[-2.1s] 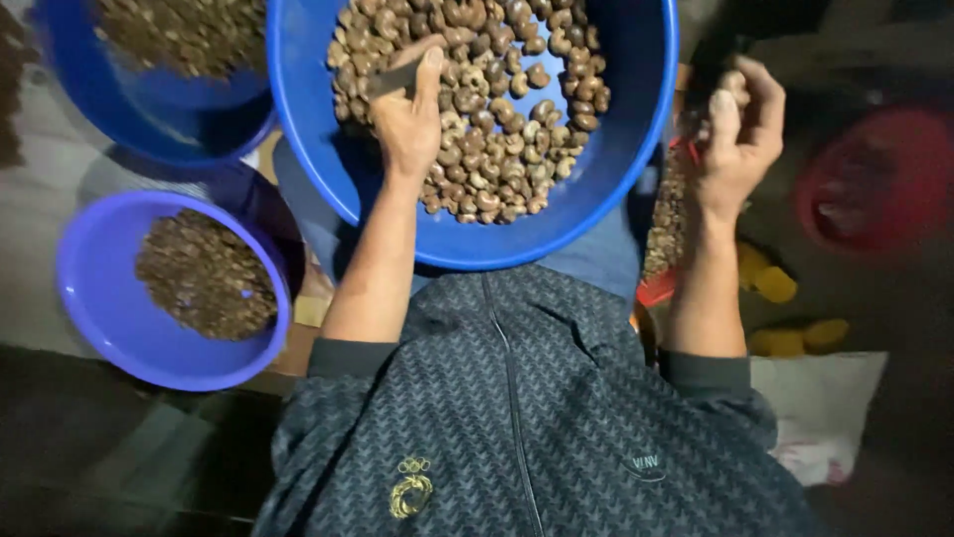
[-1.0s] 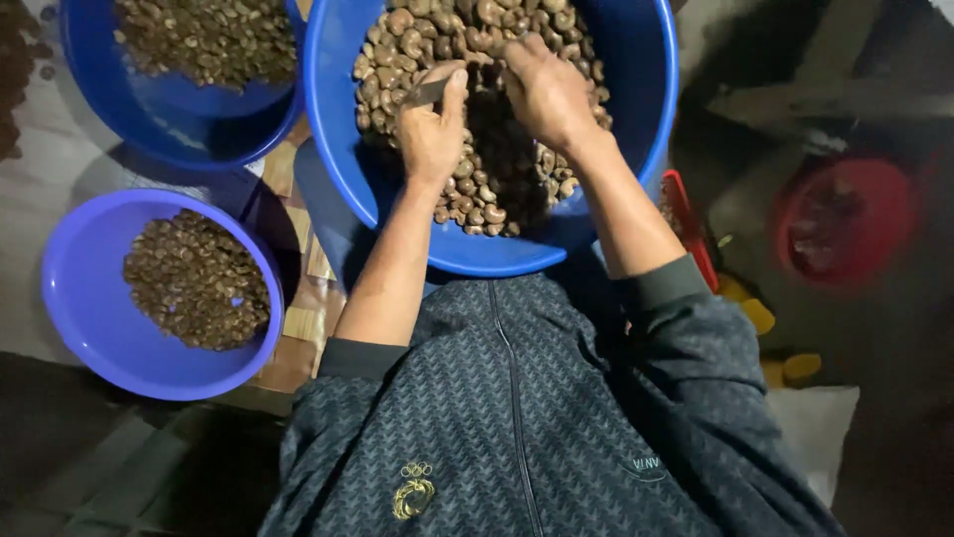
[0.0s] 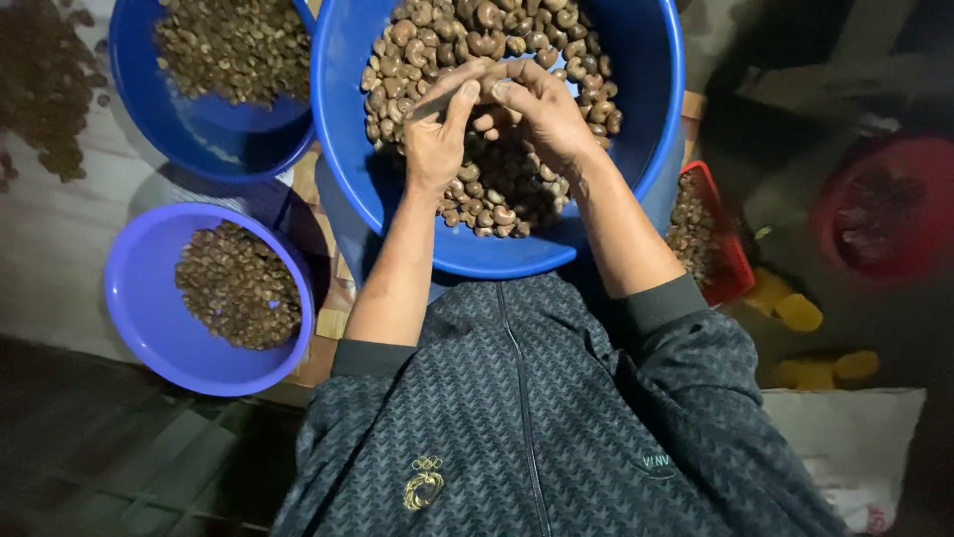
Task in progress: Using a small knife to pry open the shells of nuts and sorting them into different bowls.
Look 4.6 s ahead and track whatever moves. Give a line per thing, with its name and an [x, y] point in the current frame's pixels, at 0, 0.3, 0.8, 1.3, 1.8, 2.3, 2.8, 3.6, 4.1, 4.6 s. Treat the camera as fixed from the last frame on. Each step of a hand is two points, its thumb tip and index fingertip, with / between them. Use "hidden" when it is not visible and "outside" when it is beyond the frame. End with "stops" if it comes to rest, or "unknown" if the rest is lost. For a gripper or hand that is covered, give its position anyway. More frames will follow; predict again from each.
left hand: [472, 92]/[478, 70] [479, 99]/[487, 80] [473, 92]/[479, 77] [472, 91]/[478, 70] [475, 95]/[481, 76] [468, 88]/[476, 70] [488, 103]/[497, 89] [489, 102]/[499, 90] [481, 98]/[489, 80] [470, 109]/[473, 93]
right hand: [499, 91]/[489, 78] [512, 86]/[493, 61] [502, 97]/[495, 62] [503, 99]/[493, 68] [513, 88]/[495, 67] [504, 104]/[500, 70] [496, 108]/[498, 69] [499, 106]/[504, 68] [502, 104]/[505, 72] [625, 114]/[632, 110]

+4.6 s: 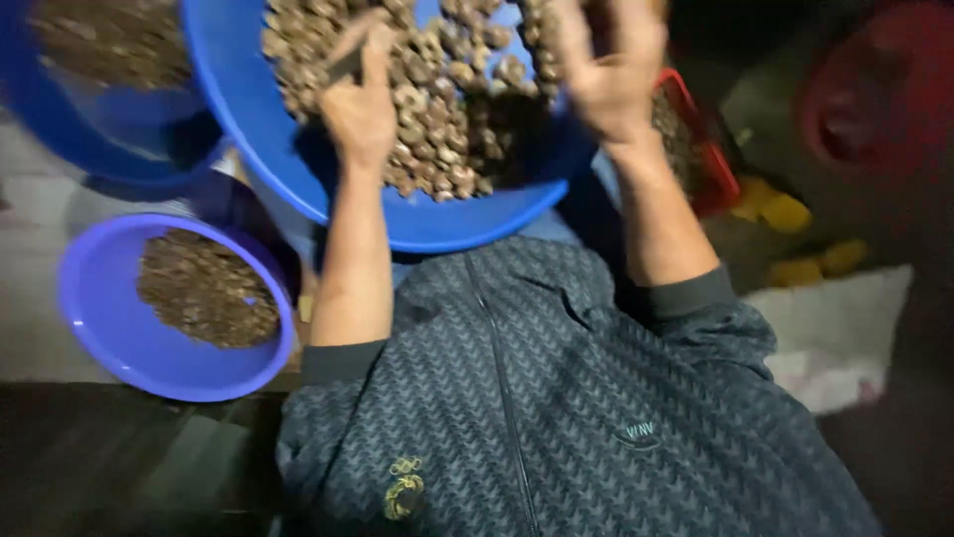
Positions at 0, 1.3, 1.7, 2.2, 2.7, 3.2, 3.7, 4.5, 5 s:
left hand: [380, 40]/[380, 19] [387, 39]/[385, 22] [384, 37]/[383, 20] [377, 22]/outside [386, 30]/[394, 4] stops
right hand: [566, 13]/[573, 7] outside outside [415, 22]/outside [408, 36]/[414, 4] [409, 37]/outside [417, 37]/outside stops

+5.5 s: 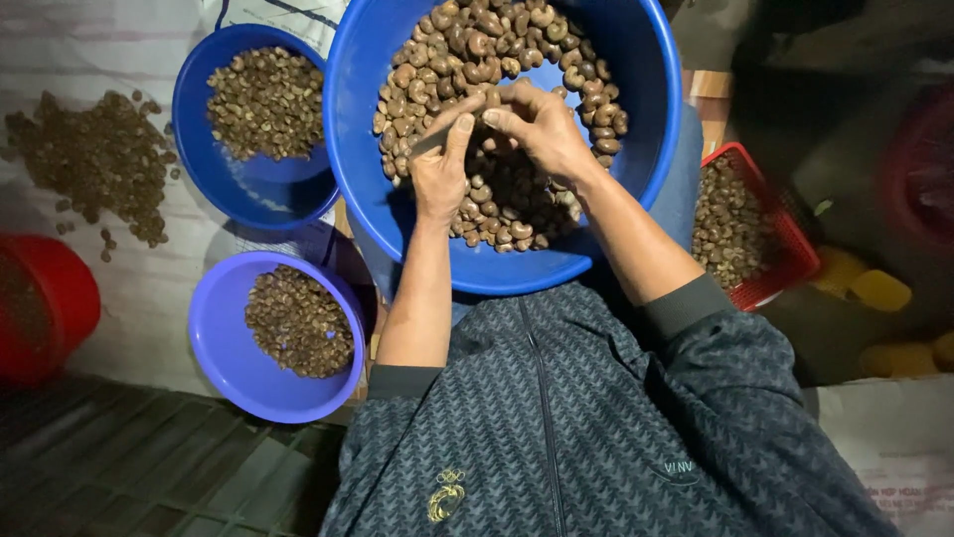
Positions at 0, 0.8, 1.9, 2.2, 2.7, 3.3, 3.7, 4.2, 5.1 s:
brown cashew nut: [490, 101] [493, 98] [498, 110] [556, 96] [783, 198] hidden hidden hidden hidden
left hand: [469, 123]/[476, 105] [467, 120]/[474, 100] [474, 124]/[482, 106] [455, 131]/[470, 130] [450, 124]/[444, 170] [453, 122]/[447, 107] [449, 128]/[440, 110] [450, 126]/[447, 104] [465, 132]/[470, 115]
right hand: [489, 120]/[488, 101] [493, 115]/[490, 82] [486, 129]/[497, 102] [548, 112]/[564, 97] [765, 206]/[782, 195] [542, 78]/[544, 58] [517, 83]/[505, 58] [483, 101]/[475, 89] [485, 122]/[473, 94]

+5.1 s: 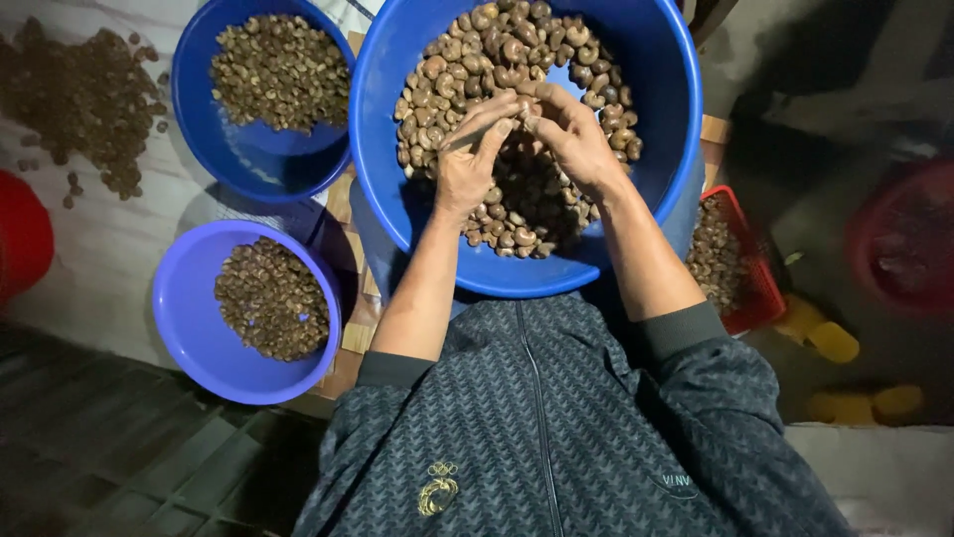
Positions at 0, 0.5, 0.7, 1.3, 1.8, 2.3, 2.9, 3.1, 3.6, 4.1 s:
brown cashew nut: [529, 109] [527, 105] [527, 115] [519, 115] [524, 119] [528, 117] [524, 110] [527, 110] [528, 115] [559, 98]
left hand: [510, 127]/[518, 112] [504, 125]/[510, 104] [513, 130]/[521, 114] [505, 122]/[513, 107] [497, 119]/[510, 104] [502, 121]/[515, 108] [500, 122]/[512, 107] [499, 123]/[511, 107] [510, 123]/[520, 107] [498, 115]/[504, 96]
right hand: [529, 122]/[520, 92] [529, 124]/[522, 96] [525, 128]/[523, 99] [514, 131]/[522, 100] [515, 134]/[527, 100] [515, 130]/[531, 104] [528, 122]/[524, 96] [527, 123]/[523, 104] [524, 127]/[526, 106] [561, 114]/[565, 99]

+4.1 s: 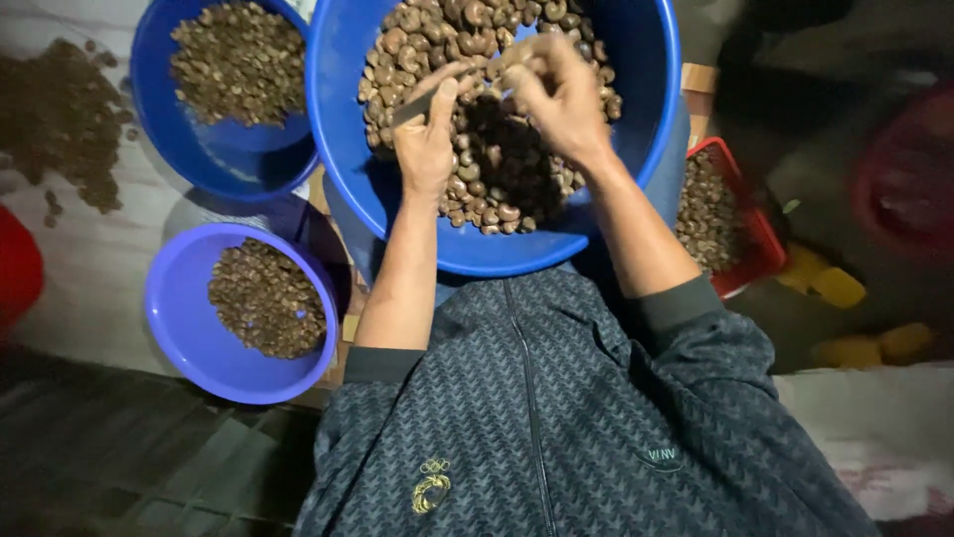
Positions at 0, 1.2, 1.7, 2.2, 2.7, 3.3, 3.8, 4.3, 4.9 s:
right hand: [517, 79]/[519, 63] [527, 63]/[520, 42] [476, 76]/[479, 47] [474, 94]/[460, 79] [471, 95]/[471, 78] [476, 96]/[478, 71] [477, 91]/[479, 75] [476, 101]/[477, 73] [475, 105]/[479, 77]

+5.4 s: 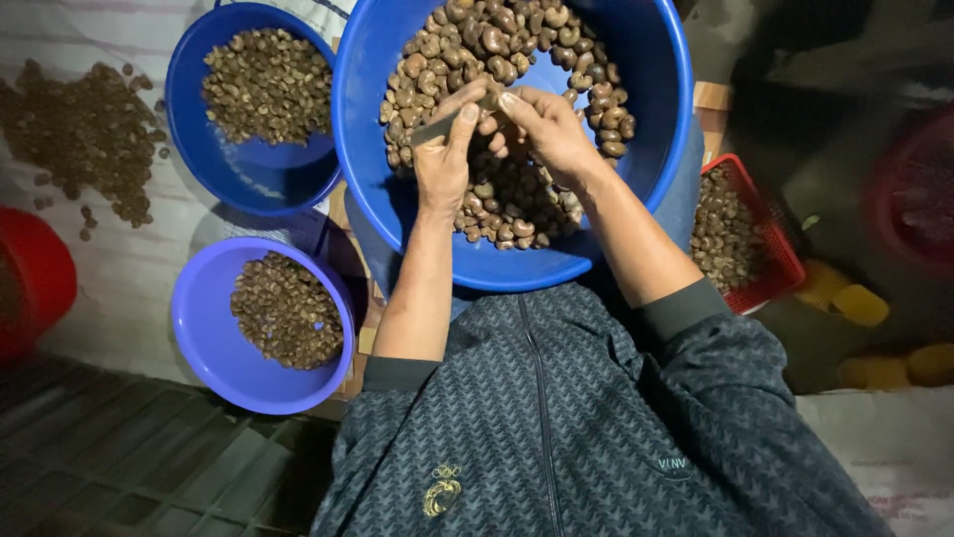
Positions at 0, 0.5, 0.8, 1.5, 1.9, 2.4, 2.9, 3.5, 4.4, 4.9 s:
brown cashew nut: [493, 94] [497, 92] [498, 93] [764, 185] hidden hidden hidden hidden hidden hidden
brown cashew nut: hidden hidden hidden hidden hidden hidden [495, 79] [487, 96] [485, 98] [489, 85]
left hand: [472, 113]/[479, 92] [472, 115]/[480, 95] [474, 117]/[481, 95] [477, 125]/[473, 122] [470, 115]/[469, 103] [457, 108]/[453, 93] [453, 106]/[450, 87] [465, 111]/[472, 92] [463, 107]/[468, 88] [460, 109]/[466, 88]
right hand: [507, 99]/[493, 110] [513, 92]/[490, 107] [516, 91]/[495, 108] [755, 185]/[751, 190] [726, 130]/[730, 111] [486, 87]/[474, 42] [490, 100]/[491, 72] [491, 100]/[476, 77] [488, 106]/[478, 75] [503, 90]/[481, 72]

